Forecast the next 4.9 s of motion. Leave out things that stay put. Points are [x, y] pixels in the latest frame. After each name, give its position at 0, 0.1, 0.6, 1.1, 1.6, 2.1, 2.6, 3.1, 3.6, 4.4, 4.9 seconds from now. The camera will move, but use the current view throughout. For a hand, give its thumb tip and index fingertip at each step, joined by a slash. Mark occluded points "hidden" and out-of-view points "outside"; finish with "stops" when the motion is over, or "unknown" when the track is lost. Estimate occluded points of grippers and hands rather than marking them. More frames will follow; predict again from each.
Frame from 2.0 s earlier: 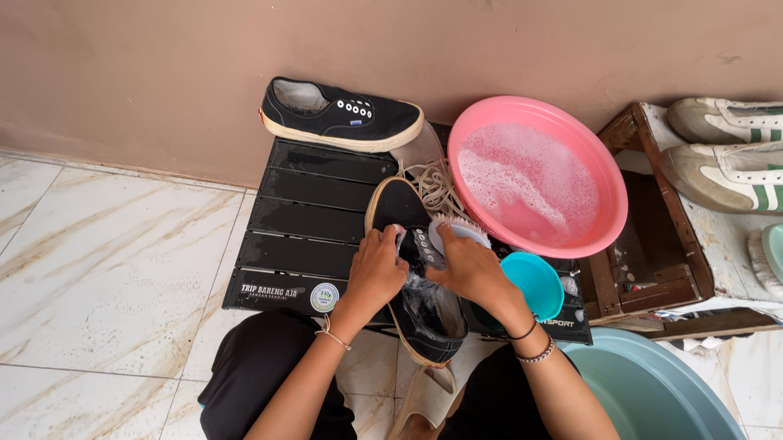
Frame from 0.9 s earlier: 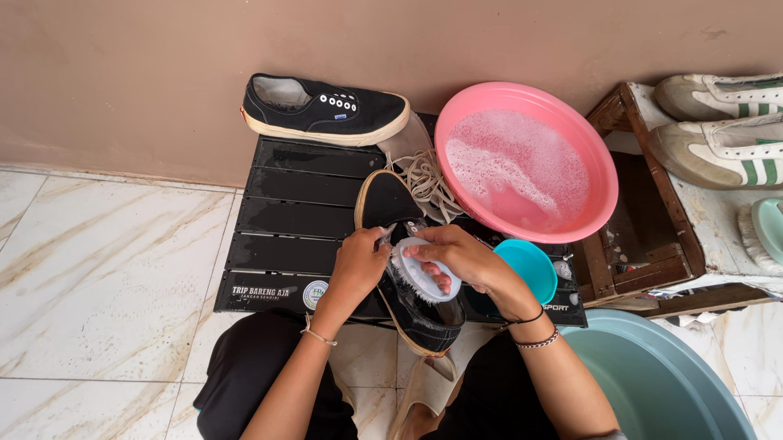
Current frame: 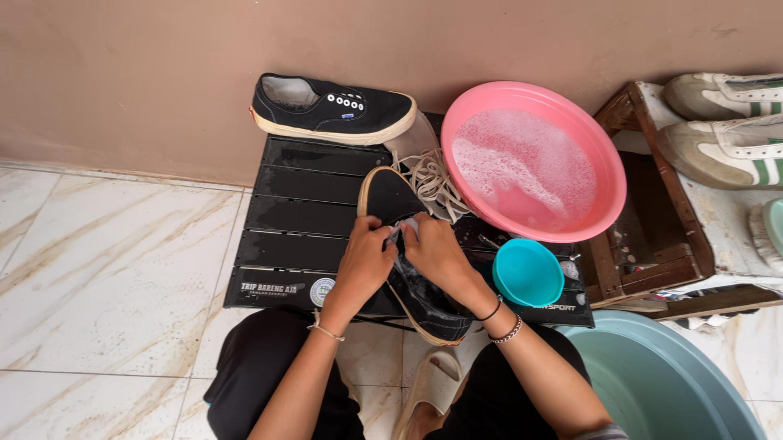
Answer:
black canvas sneaker: [414, 262] [409, 259] [412, 256] [413, 256] [411, 249] [405, 251] [405, 253] [399, 251] stops
pale blue scrub brush: [407, 232] [414, 259] [429, 268] [411, 236] [458, 210] [446, 199] [433, 206] [421, 265] [400, 248] [407, 257] [408, 253]
left hand: [393, 244]/[390, 230] [390, 243]/[388, 230] [392, 242]/[388, 229] [396, 244]/[392, 229] [389, 243]/[380, 220] [387, 244]/[375, 223] [385, 247]/[375, 221] [378, 246]/[364, 229] [376, 248]/[369, 232] [379, 247]/[370, 231] [382, 246]/[373, 229]
right hand: [410, 226]/[411, 230] [403, 241]/[403, 256] [412, 255]/[412, 266] [404, 237]/[408, 256] [442, 232]/[452, 208] [421, 236]/[422, 198] [421, 217]/[423, 204] [420, 252]/[401, 249] [396, 230]/[396, 241] [391, 248]/[391, 260] [397, 228]/[400, 244]

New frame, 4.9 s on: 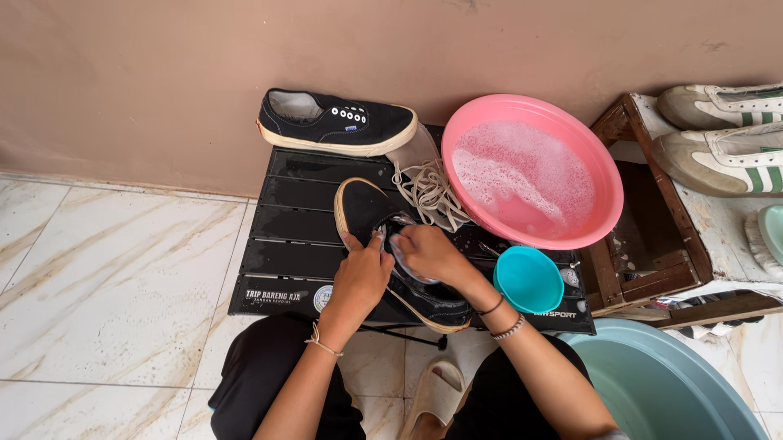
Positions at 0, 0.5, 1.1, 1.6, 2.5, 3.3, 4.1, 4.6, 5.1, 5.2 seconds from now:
black canvas sneaker: [396, 254] [401, 255] [404, 254] [400, 255] [396, 250] [383, 242] [368, 237] [383, 238] [377, 252] [380, 259]
pale blue scrub brush: [410, 259] [423, 274] [498, 191] [406, 219] [430, 232] [493, 191] [514, 190] [500, 198] stops
left hand: [384, 253]/[375, 236] [383, 251]/[376, 236] [380, 232]/[376, 227] [384, 267]/[378, 240] [448, 303]/[421, 298] [404, 318]/[373, 284] [333, 244]/[319, 263] [352, 243]/[338, 246] [319, 242]/[305, 255] [320, 249]/[309, 257]
right hand: [399, 235]/[402, 251] [404, 255]/[407, 275] [490, 190]/[496, 184] [391, 226]/[392, 227] [421, 222]/[428, 229] [508, 165]/[501, 178] [504, 179]/[508, 179] [491, 185]/[496, 184] stops

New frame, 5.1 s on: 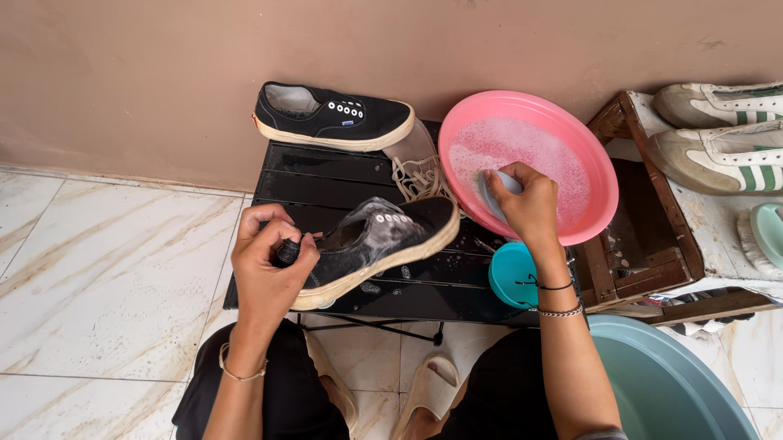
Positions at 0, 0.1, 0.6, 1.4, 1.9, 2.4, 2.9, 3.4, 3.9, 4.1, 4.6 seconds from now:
black canvas sneaker: [367, 247] [370, 255] [380, 264] [358, 265] [344, 248] [373, 215] [382, 225] stops
pale blue scrub brush: [497, 192] [497, 193] [501, 194] [397, 233] [424, 224] [395, 247] [399, 274] [382, 275] [377, 287] [380, 273] [383, 280]
left hand: [308, 237]/[294, 250] [310, 244]/[298, 252] [315, 212]/[307, 237] [310, 219]/[304, 246] [279, 223]/[289, 235] [340, 231]/[351, 234] [373, 253]/[367, 275] [356, 264]/[348, 269] [354, 262]/[353, 270] stops
right hand: [489, 177]/[496, 180] [488, 178]/[495, 182] [490, 186]/[498, 187] [387, 244]/[392, 229] [407, 232]/[424, 221] [383, 256]/[394, 256] [395, 286]/[403, 283] [373, 286]/[380, 284] [364, 301]/[371, 303] [358, 288]/[366, 294] [373, 294]/[383, 295]

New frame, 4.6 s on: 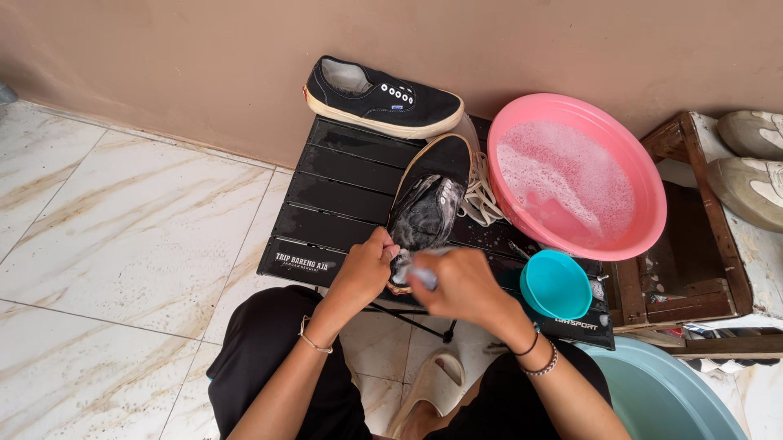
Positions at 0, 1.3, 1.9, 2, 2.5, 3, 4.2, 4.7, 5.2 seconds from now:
pale blue scrub brush: [425, 268] [423, 277] [449, 263] [433, 279] [471, 257] [426, 281] [431, 266] [440, 267] [438, 274]
left hand: [393, 245]/[392, 253] [398, 246]/[393, 257] [401, 248]/[396, 257] [402, 248]/[396, 257] [405, 254]/[398, 259] [399, 244]/[388, 254] [400, 247]/[395, 256] [401, 247]/[395, 256] [410, 270]/[417, 260]
right hand: [414, 280]/[423, 283] [409, 303]/[414, 302] [439, 281]/[431, 282] [420, 308]/[417, 306] [441, 285]/[443, 275] [404, 317]/[406, 311] [414, 287]/[424, 296] [426, 290]/[439, 293] [432, 299]/[440, 298]

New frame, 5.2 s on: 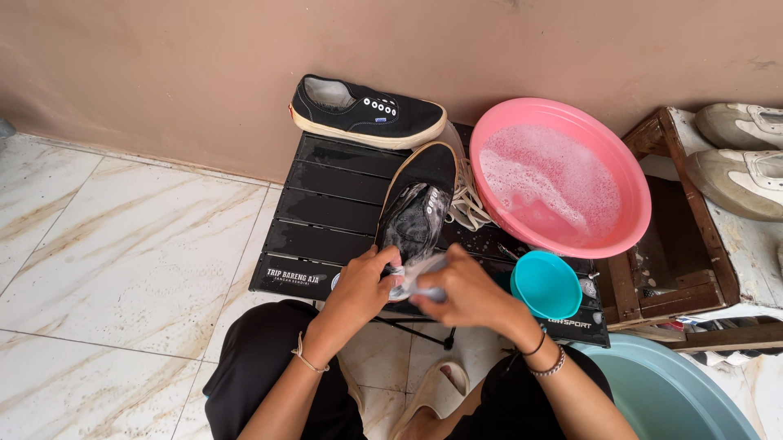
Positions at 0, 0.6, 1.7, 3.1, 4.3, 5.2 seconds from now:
pale blue scrub brush: [422, 279] [425, 267] [423, 247] [450, 225] [432, 223] [446, 233]
left hand: [396, 277]/[402, 267] [392, 276]/[377, 275] [373, 277]/[363, 279] [402, 243]/[396, 230] [406, 242]/[402, 235] [396, 273]/[395, 261]
right hand: [417, 304]/[425, 303] [410, 289]/[425, 292] [406, 262]/[418, 265] [438, 234]/[442, 230] [422, 221]/[429, 230] [435, 237]/[440, 242]

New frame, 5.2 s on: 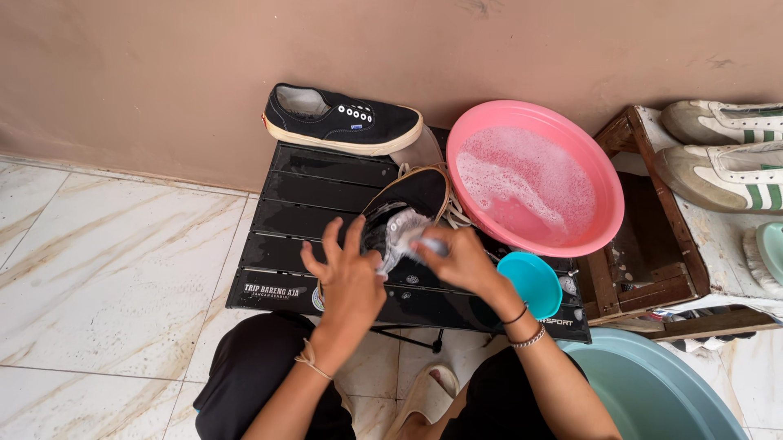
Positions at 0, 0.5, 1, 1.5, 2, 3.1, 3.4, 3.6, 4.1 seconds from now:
black canvas sneaker: [391, 232] [385, 243] [378, 240] [381, 240] [380, 240] [371, 249] stops
pale blue scrub brush: [425, 242] [431, 231] [404, 249] [426, 227] [417, 240] [513, 200] [409, 261] [420, 236] [428, 239]
left hand: [377, 284]/[374, 272] [378, 256]/[370, 253] [361, 245]/[355, 250] [364, 249]/[358, 252] [364, 252]/[359, 254] [353, 277]/[358, 259] [369, 265]/[364, 248] stops
right hand: [414, 246]/[419, 251] [407, 259]/[415, 264] [385, 280]/[396, 284] [404, 249]/[416, 256] [395, 261]/[406, 262] [493, 203]/[506, 205] [404, 265]/[410, 264] [415, 240]/[425, 238] [423, 246]/[431, 245]

